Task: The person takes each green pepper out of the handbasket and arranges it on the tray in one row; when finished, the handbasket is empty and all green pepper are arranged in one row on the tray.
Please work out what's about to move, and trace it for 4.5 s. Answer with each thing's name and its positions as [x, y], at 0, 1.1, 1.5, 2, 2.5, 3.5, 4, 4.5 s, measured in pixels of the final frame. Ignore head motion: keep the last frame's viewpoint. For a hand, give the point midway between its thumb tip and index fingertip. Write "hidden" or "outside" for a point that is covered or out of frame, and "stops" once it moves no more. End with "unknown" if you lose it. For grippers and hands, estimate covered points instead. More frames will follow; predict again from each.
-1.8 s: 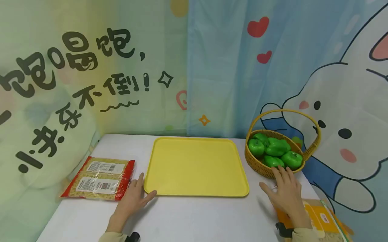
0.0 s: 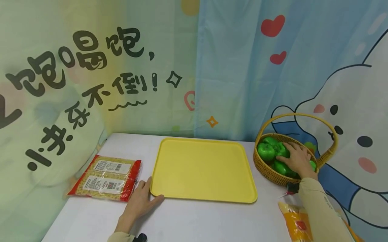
green bell pepper: [284, 151] [266, 147] [238, 154] [214, 160] [199, 157] [164, 157] [162, 158] [160, 158]
right hand: [281, 149] [270, 145] [243, 149] [219, 154] [204, 153] [170, 153] unknown

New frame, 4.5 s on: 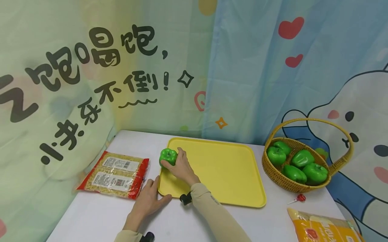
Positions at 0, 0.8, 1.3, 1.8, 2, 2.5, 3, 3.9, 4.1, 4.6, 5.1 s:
green bell pepper: [276, 155] [276, 155] [276, 155] [276, 157] [275, 157] [275, 156] [274, 156] [280, 153] [280, 153] [264, 158] [241, 164]
right hand: [176, 152] [208, 148] [258, 151] [283, 151] [282, 150] [278, 149] [276, 150] [284, 149] [283, 148] [266, 153] [245, 158]

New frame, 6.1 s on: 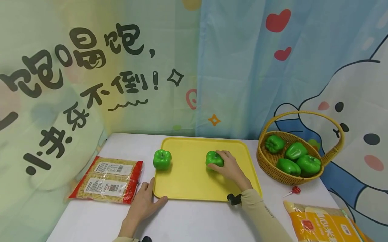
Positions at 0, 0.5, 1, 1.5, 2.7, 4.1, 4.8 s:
green bell pepper: [215, 160] [195, 160] [180, 161] stops
right hand: [216, 156] [197, 157] [184, 157] [182, 157] [223, 156] [288, 164] [287, 164]

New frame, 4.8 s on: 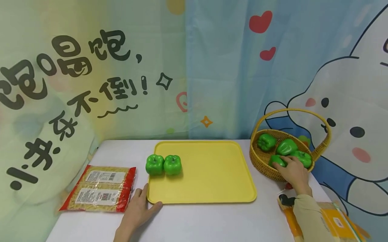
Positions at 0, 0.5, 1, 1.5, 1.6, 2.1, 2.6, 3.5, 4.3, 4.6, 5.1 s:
green bell pepper: [279, 162] [277, 152] [255, 151] [229, 159] [224, 160] [211, 163] [206, 162] [192, 163] stops
right hand: [280, 160] [279, 148] [255, 148] [227, 158] [223, 159] [210, 158] [205, 158] [191, 159] [189, 160] [191, 158] [213, 153]

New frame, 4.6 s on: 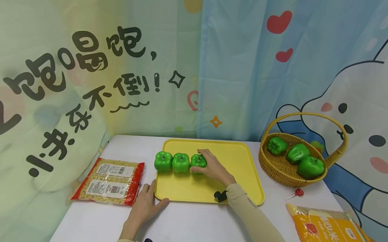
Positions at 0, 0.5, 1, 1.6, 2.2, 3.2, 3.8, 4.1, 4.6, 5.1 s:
green bell pepper: [311, 167] [311, 167] [311, 167] [309, 167] [309, 167] [306, 160] [285, 154] [259, 157] [231, 165] [221, 166]
right hand: [199, 158] [222, 154] [266, 149] [307, 155] [308, 156] [306, 153] [281, 150] [256, 153] [229, 163] [219, 162]

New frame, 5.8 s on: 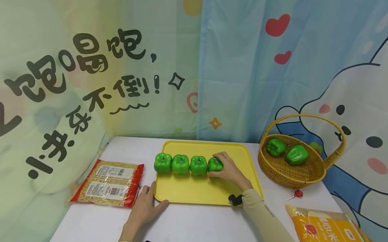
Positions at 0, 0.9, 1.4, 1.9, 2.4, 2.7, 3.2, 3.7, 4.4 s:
right hand: [214, 163] [214, 164] [215, 163] [242, 153] [278, 139] [279, 137] [275, 142] [276, 145] [283, 139]

